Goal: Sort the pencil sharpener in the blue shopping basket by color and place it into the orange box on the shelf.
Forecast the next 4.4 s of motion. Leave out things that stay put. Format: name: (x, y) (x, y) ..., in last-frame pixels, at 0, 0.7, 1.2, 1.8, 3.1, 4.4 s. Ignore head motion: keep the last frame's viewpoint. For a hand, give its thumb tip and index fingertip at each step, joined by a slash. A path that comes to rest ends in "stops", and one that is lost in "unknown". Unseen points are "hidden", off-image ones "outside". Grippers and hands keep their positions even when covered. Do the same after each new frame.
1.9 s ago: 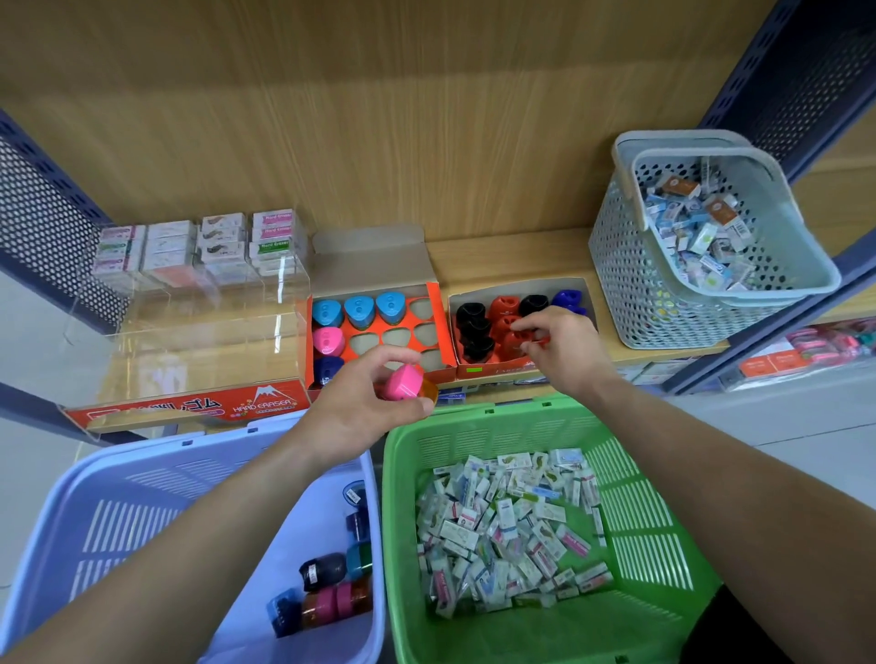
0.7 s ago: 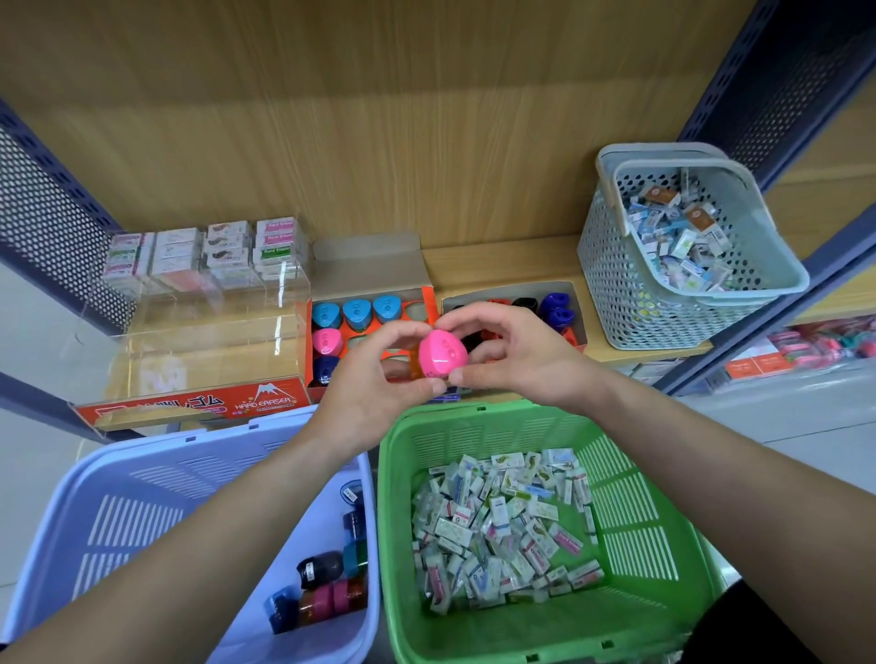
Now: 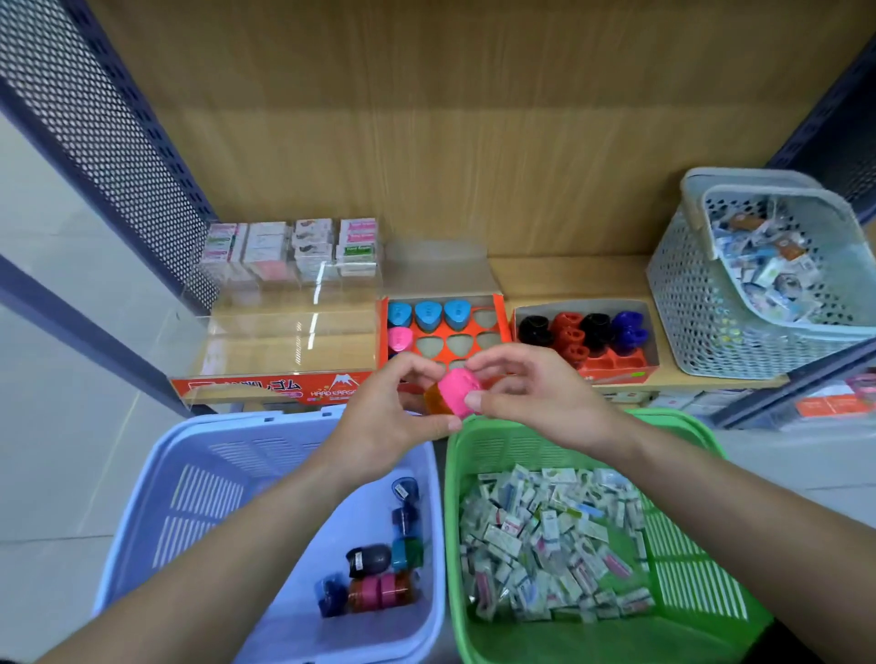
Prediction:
pink and orange pencil sharpener: (454, 393) (442, 334) (428, 339) stops
pink and orange pencil sharpener: (364, 593) (364, 593) (364, 593) (364, 593) (361, 598) (497, 428)
black oval pencil sharpener: (368, 559) (368, 559) (368, 559) (368, 559) (366, 566) (437, 411)
left hand: (460, 428)/(444, 382) (378, 400)/(362, 358) (367, 401)/(352, 359) (325, 508)/(316, 476) (366, 611)/(375, 573) (485, 448)/(471, 395)
right hand: (465, 406)/(465, 372) (446, 356)/(439, 320) (433, 352)/(426, 322) (418, 467)/(425, 431) (429, 517)/(451, 456) (506, 471)/(495, 391)

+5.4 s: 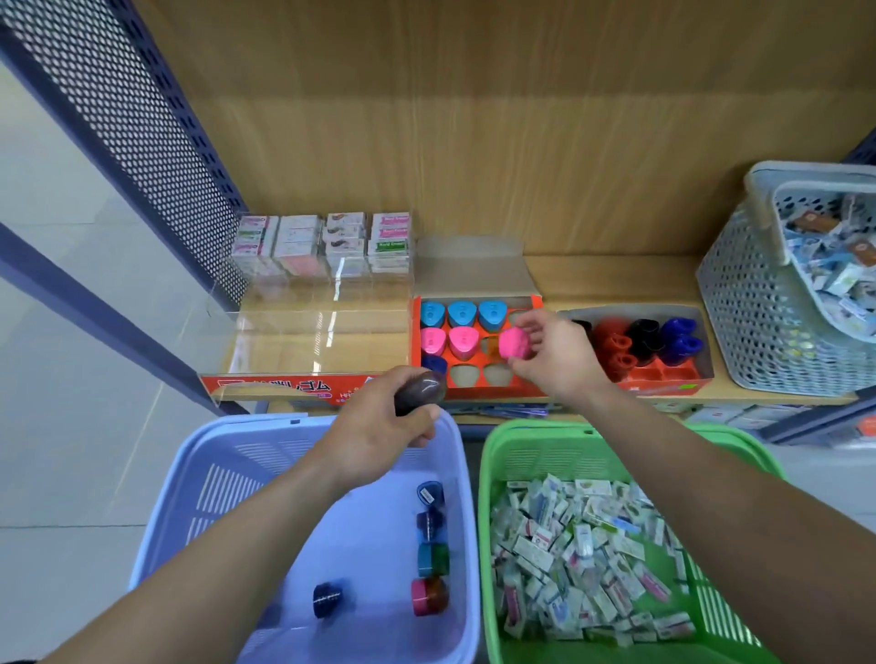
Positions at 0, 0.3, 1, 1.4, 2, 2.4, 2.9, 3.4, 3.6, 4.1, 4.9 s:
black oval pencil sharpener: (420, 392) (403, 386) (457, 383) (585, 408) (690, 352) (660, 363) hidden hidden hidden hidden hidden
blue oval pencil sharpener: (258, 579) (258, 579) (258, 579) (258, 579) (258, 579) (258, 579) (258, 579) (258, 579) (258, 579) (261, 574) (291, 528)
navy triangular pencil sharpener: (328, 598) (328, 598) (328, 598) (328, 598) (328, 598) (328, 598) (328, 598) (328, 598) (328, 598) (282, 558) (306, 560)
left hand: (432, 408)/(438, 385) (416, 404)/(401, 385) (474, 410)/(453, 373) (578, 441)/(589, 407) (591, 419)/(572, 369) (571, 413)/(554, 365) (531, 430)/(520, 384) (234, 624)/(226, 582) (228, 631)/(226, 592) (231, 628)/(234, 628) (234, 626)/(232, 629)
right hand: (513, 365)/(513, 329) (503, 358)/(492, 329) (482, 383)/(465, 374) (597, 404)/(591, 382) (692, 366)/(690, 343) (668, 377)/(659, 350) (607, 407)/(604, 370) (359, 536)/(365, 497) (331, 572)/(330, 541) (281, 575)/(284, 559) (292, 543)/(293, 525)

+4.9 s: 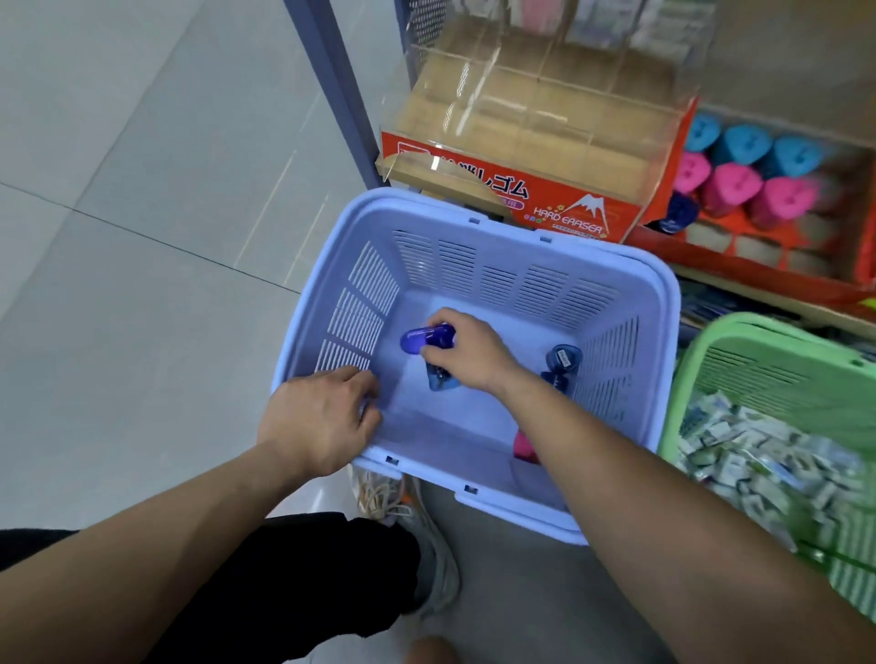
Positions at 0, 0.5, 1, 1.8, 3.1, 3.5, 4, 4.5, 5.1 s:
blue oval pencil sharpener: (427, 338) (770, 361) (815, 385) outside outside outside hidden hidden outside
navy triangular pencil sharpener: (441, 374) (723, 405) (753, 430) outside outside outside outside outside outside
navy triangular pencil sharpener: (563, 359) (563, 359) (570, 352) outside outside outside outside outside outside
left hand: (374, 404)/(366, 406) (543, 390)/(539, 342) (569, 367)/(572, 348) outside outside outside outside outside outside
right hand: (428, 353)/(430, 337) (729, 360)/(745, 349) (762, 387)/(779, 370) outside outside outside outside outside outside

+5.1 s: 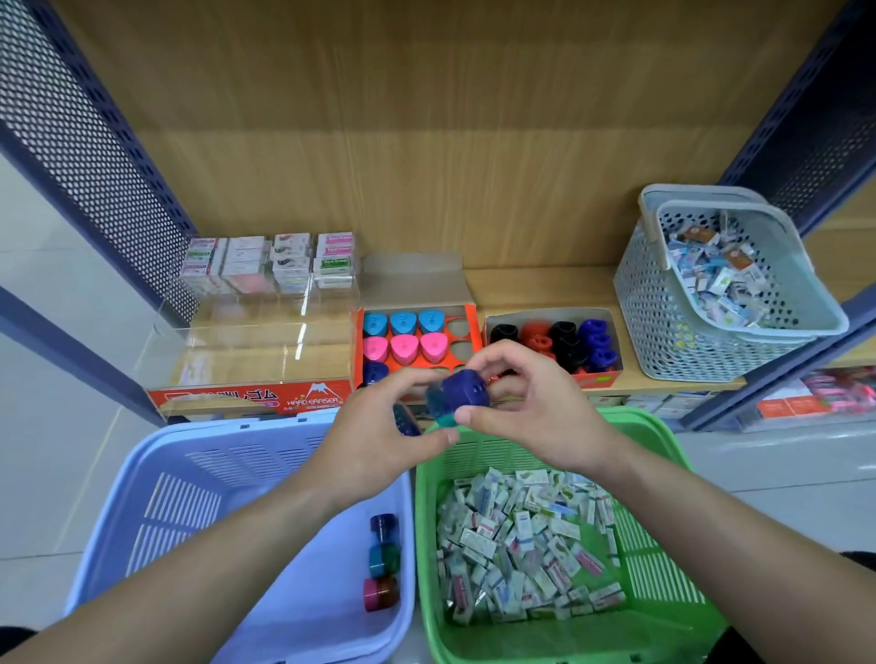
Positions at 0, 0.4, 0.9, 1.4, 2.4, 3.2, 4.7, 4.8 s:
navy triangular pencil sharpener: (458, 394) (424, 393) (420, 384) (407, 373) hidden (404, 373) stops
navy triangular pencil sharpener: (405, 419) (378, 413) (321, 426) (295, 428) (425, 381) (449, 365) (438, 369) (438, 369)
left hand: (457, 434)/(453, 380) (434, 418)/(436, 382) (346, 442)/(342, 411) (327, 452)/(297, 414) (428, 409)/(417, 368) (390, 405)/(390, 369) (365, 574)/(357, 516) (380, 575)/(375, 507)
right hand: (456, 418)/(465, 377) (438, 414)/(420, 366) (422, 394)/(419, 361) (408, 381)/(407, 356) (446, 409)/(436, 359) (451, 382)/(448, 348) (398, 537)/(436, 478) (401, 537)/(436, 478)

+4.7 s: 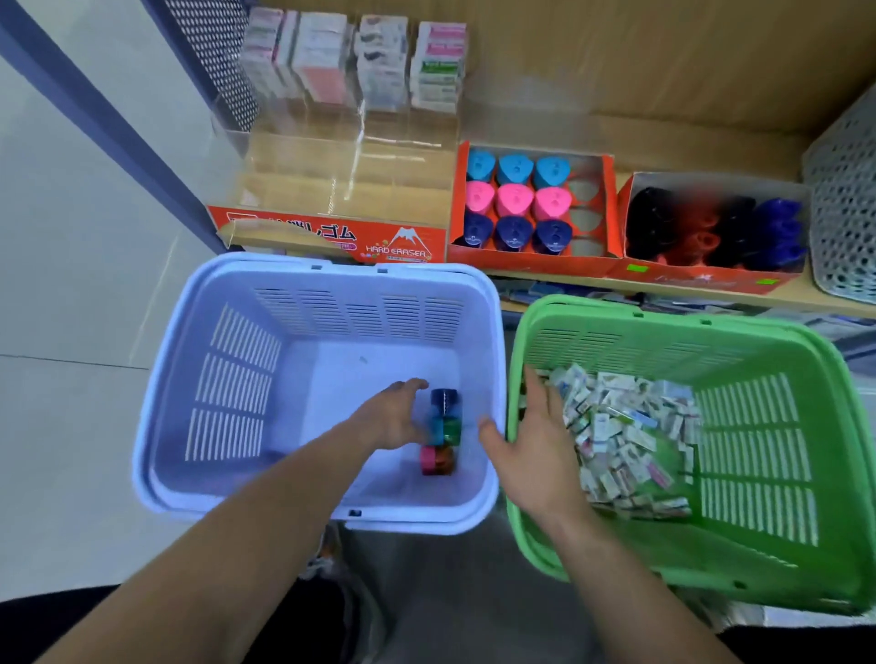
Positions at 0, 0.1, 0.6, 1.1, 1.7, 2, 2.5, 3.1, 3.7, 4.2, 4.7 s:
navy triangular pencil sharpener: (445, 403) (445, 403) (445, 407) (409, 332) (533, 373) (552, 373) (537, 401) (616, 309) (707, 283) (650, 265) (640, 235)
teal and green pencil sharpener: (445, 431) (445, 431) (445, 432) (404, 376) (411, 379) (417, 382) (429, 386) (449, 394) hidden hidden hidden
pink and orange pencil sharpener: (438, 460) (438, 460) (438, 460) (438, 460) (438, 460) (438, 460) (442, 457) (492, 323) (594, 262) (563, 257) (511, 245)
left hand: (430, 442)/(422, 386) (443, 445)/(440, 380) (450, 454)/(450, 402) (430, 408)/(426, 312) (424, 402)/(446, 378) (444, 435)/(432, 424) (440, 472)/(436, 460) (513, 363)/(525, 300) (613, 298)/(626, 233) (578, 286)/(591, 227) (531, 271)/(536, 212)
right hand: (485, 415)/(532, 362) (486, 416)/(531, 361) (484, 415)/(528, 361) (467, 331)/(485, 296) (522, 355)/(511, 350) (517, 362)/(531, 360) (487, 398)/(524, 372) (563, 341)/(603, 274) (670, 304)/(697, 261) (629, 286)/(645, 246) (633, 244)/(627, 212)

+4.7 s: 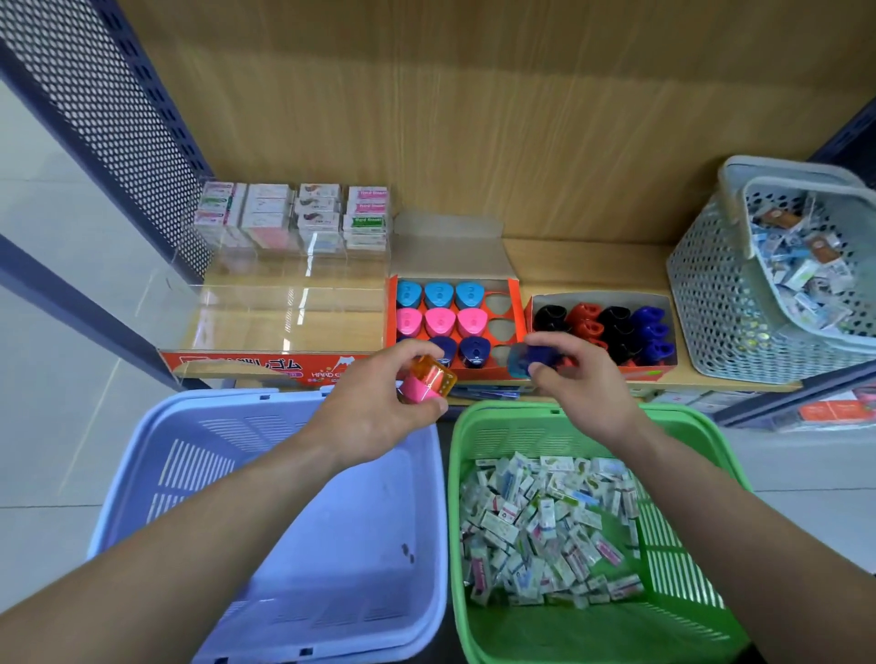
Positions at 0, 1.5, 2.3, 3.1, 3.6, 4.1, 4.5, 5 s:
navy triangular pencil sharpener: (534, 359) (508, 351) hidden hidden (507, 351) stops
teal and green pencil sharpener: hidden hidden (464, 352) (456, 346) (428, 345) (426, 349) (423, 344) (431, 336)
pink and orange pencil sharpener: (427, 382) (431, 381) (497, 336) (499, 331) (490, 310) (506, 321) stops
left hand: (445, 403)/(445, 354) (444, 406)/(429, 358) (509, 364)/(501, 316) (497, 351)/(492, 316) (461, 353)/(446, 335) (438, 366)/(436, 333) (427, 358)/(430, 327) (449, 349)/(437, 320)
right hand: (531, 365)/(521, 340) (514, 363)/(509, 326) (518, 348)/(506, 333) (506, 332)/(495, 301) (485, 316)/(488, 297) (497, 328)/(510, 314) (494, 330)/(509, 320) (543, 344)/(542, 325)

